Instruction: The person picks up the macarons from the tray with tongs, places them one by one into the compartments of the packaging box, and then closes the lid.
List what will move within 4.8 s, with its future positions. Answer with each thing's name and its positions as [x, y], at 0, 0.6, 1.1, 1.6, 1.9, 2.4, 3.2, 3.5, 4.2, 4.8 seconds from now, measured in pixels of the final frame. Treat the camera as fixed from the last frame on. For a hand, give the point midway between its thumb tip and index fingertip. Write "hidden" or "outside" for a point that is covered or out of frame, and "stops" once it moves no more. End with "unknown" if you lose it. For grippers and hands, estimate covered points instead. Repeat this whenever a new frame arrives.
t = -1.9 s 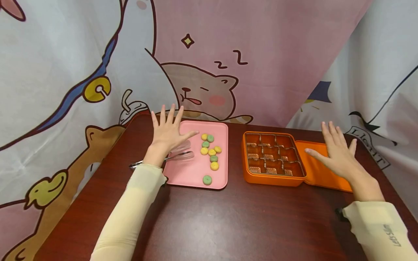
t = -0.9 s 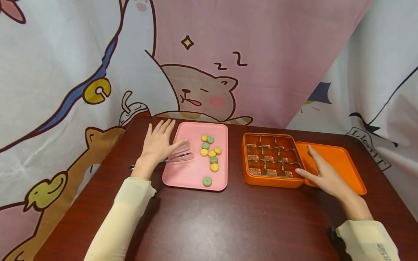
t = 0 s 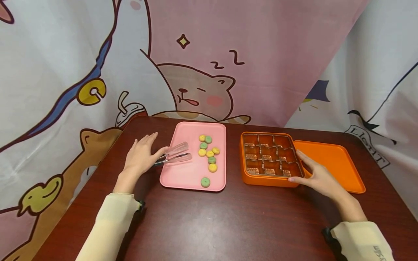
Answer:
metal tongs: [167, 157] [167, 157] [167, 156] [167, 156] [167, 156] [167, 156] [165, 157] [166, 157] [173, 165] [179, 169]
orange compartment box: [270, 159] [267, 158] [264, 158] stops
left hand: [166, 140] [164, 148] [164, 157] [165, 159] [164, 160] [165, 161] [161, 162] [164, 163] [171, 170] [177, 173]
right hand: [299, 163] [294, 163] [291, 163] [288, 163] [287, 163] [288, 163] [292, 163] stops

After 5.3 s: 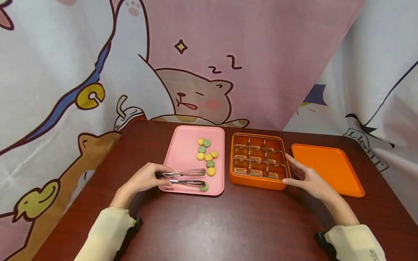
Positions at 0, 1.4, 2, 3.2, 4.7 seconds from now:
metal tongs: [180, 178] [180, 180] [182, 175] [186, 168] [203, 160]
green macaron: [204, 186] [201, 184] [203, 175] [208, 166] [224, 158]
left hand: [177, 180] [179, 183] [179, 178] [183, 172] [201, 164]

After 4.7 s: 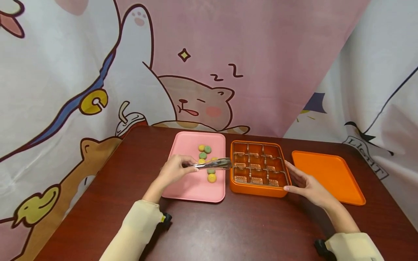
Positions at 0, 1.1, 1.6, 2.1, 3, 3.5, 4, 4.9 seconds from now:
metal tongs: [204, 165] [231, 160] [238, 160] [245, 163] [255, 166] [257, 169] [257, 169] [254, 164]
green macaron: [225, 163] [254, 157] [263, 159] [270, 162] [280, 168] [281, 171] [280, 172] [273, 182]
left hand: [202, 169] [228, 163] [236, 163] [243, 165] [253, 168] [255, 171] [256, 171] [252, 167]

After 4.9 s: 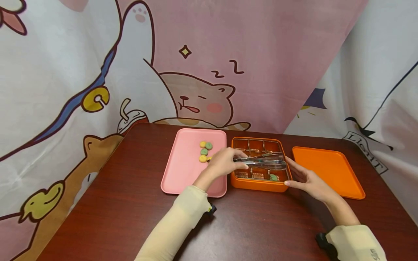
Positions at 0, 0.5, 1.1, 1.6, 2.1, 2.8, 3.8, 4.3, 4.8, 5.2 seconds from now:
metal tongs: [255, 160] [249, 158] [236, 155] [225, 156] [213, 159] [202, 164] [197, 171] [195, 172] stops
left hand: [253, 163] [248, 162] [233, 160] [224, 161] [213, 163] [202, 167] [197, 174] [195, 177] stops

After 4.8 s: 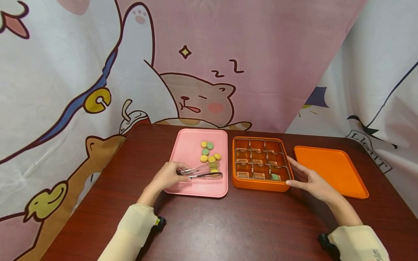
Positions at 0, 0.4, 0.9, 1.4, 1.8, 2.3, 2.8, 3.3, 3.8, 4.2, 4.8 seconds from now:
metal tongs: [196, 173] [196, 174] [195, 175] [195, 175] [195, 174] [196, 169] [207, 159] [225, 155] [237, 154] [243, 155] [251, 156]
yellow macaron: [214, 173] [214, 173] [215, 173] [215, 175] [215, 173] [217, 167] [228, 156] [246, 151] [260, 151] [267, 152] [275, 153]
left hand: [195, 177] [194, 177] [194, 178] [195, 179] [194, 178] [196, 173] [207, 165] [224, 158] [236, 158] [243, 159] [252, 159]

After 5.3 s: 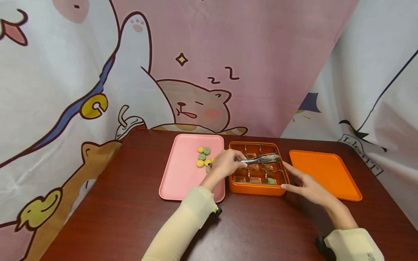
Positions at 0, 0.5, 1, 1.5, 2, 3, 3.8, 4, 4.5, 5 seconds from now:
metal tongs: [250, 160] [250, 162] [251, 160] [249, 159] [233, 153] [195, 168] [192, 172] stops
yellow macaron: [273, 158] [273, 161] [269, 167] stops
left hand: [251, 163] [252, 164] [253, 163] [249, 162] [233, 158] [194, 171] [191, 176] [191, 177] [190, 177] [191, 174]

